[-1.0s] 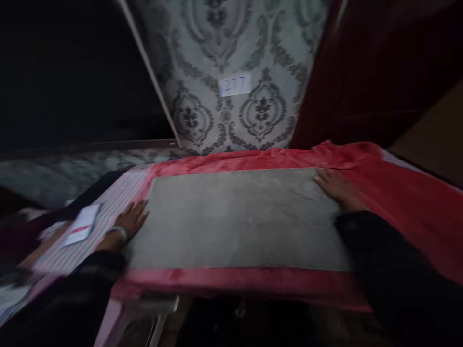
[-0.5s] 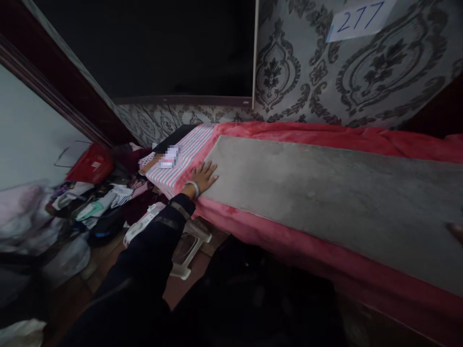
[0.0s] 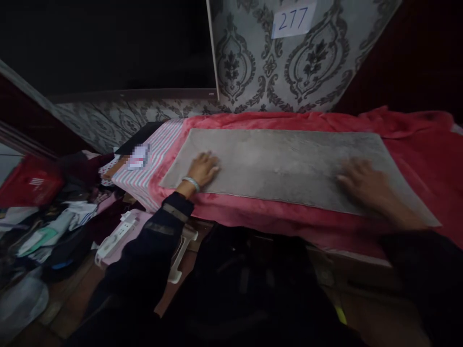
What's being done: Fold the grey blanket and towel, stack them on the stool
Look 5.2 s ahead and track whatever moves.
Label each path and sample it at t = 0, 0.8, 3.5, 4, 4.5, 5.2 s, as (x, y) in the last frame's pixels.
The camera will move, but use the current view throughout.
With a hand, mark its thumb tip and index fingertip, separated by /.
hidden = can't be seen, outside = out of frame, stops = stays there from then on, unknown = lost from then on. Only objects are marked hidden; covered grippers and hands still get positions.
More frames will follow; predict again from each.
grey towel: (279, 166) (279, 166) (278, 168) (274, 167) (290, 170) (295, 167)
left hand: (215, 168)/(216, 159) (255, 196)/(259, 185) (169, 174)/(165, 177) (168, 171)/(170, 169) (203, 139)/(207, 142) (253, 188)/(263, 177)
right hand: (339, 175)/(338, 164) (292, 189)/(283, 179) (343, 203)/(335, 198) (341, 202)/(332, 197) (340, 201)/(330, 196) (301, 168)/(295, 162)

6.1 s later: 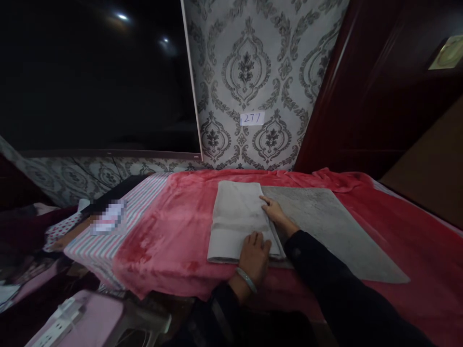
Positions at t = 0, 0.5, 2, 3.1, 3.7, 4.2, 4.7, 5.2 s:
left hand: (267, 253)/(270, 242) (273, 255)/(276, 245) (238, 198)/(232, 189) (239, 198)/(235, 189) (260, 233)/(266, 220) (262, 243)/(272, 231) (238, 257)/(246, 234) (238, 258)/(246, 237)
right hand: (262, 207)/(257, 196) (266, 206)/(261, 196) (266, 193)/(261, 187) (249, 197)/(253, 189) (246, 193)/(239, 187) (246, 194)/(243, 186) (223, 210)/(215, 201) (223, 194)/(219, 188)

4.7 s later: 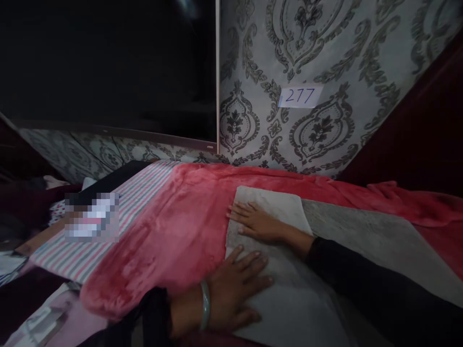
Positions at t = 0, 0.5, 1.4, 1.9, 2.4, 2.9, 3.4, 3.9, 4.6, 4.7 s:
left hand: (264, 325)/(276, 280) (263, 324)/(275, 283) (249, 305)/(257, 273) (241, 300)/(249, 272) (237, 302)/(248, 284) (234, 282)/(246, 258) (256, 227)/(260, 210) (256, 200)/(256, 189) (296, 223)/(299, 207) (297, 218)/(299, 202)
right hand: (239, 227)/(229, 210) (239, 200)/(235, 190) (274, 275)/(263, 246) (305, 301)/(290, 267) (323, 321)/(306, 286) (240, 306)/(227, 276) (235, 320)/(218, 285) (234, 319)/(218, 283) (286, 333)/(264, 291) (287, 335)/(266, 291)

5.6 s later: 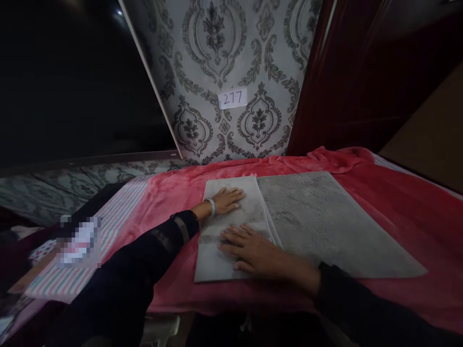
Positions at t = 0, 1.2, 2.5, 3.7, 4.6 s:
grey towel: (275, 220) (275, 220) (236, 229) hidden (238, 223)
left hand: (240, 206)/(246, 196) (206, 195)/(204, 201) (184, 195)/(182, 193) unknown
right hand: (233, 273)/(219, 251) (229, 276)/(219, 250) (193, 275)/(181, 260) (235, 247)/(227, 231) (228, 237)/(223, 224)

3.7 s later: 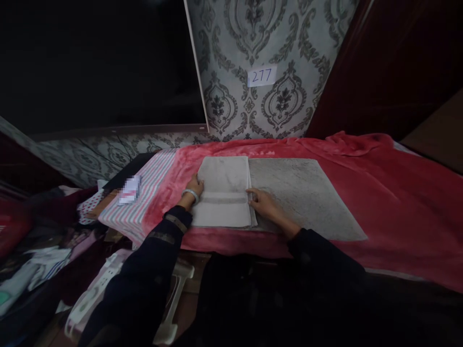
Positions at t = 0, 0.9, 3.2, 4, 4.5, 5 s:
grey towel: hidden (252, 190) (256, 194) (232, 194) (236, 192) (235, 193)
right hand: (251, 203)/(245, 192) (246, 195)/(242, 186) (327, 191)/(319, 189) (222, 186)/(222, 179) (265, 184)/(264, 177) (258, 186)/(258, 180)

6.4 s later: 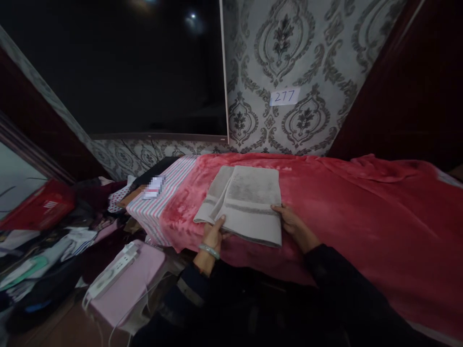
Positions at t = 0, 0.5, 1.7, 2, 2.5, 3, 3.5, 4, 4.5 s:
grey towel: (242, 201) (215, 219) (253, 206) (255, 206) (255, 208) (256, 208) (257, 208) (253, 207) (253, 206)
left hand: (226, 215)/(218, 208) (178, 225)/(176, 214) (221, 181)/(220, 177) (225, 185)/(227, 181) (225, 183)/(224, 182) (224, 183)/(224, 183) (223, 183)/(223, 182) (221, 181)/(220, 178) (262, 202)/(261, 188)
right hand: (269, 208)/(269, 202) (271, 192)/(272, 184) (301, 197)/(305, 201) (305, 199)/(304, 201) (296, 191)/(296, 194) (294, 192)/(295, 195) (296, 191)/(297, 198) unknown

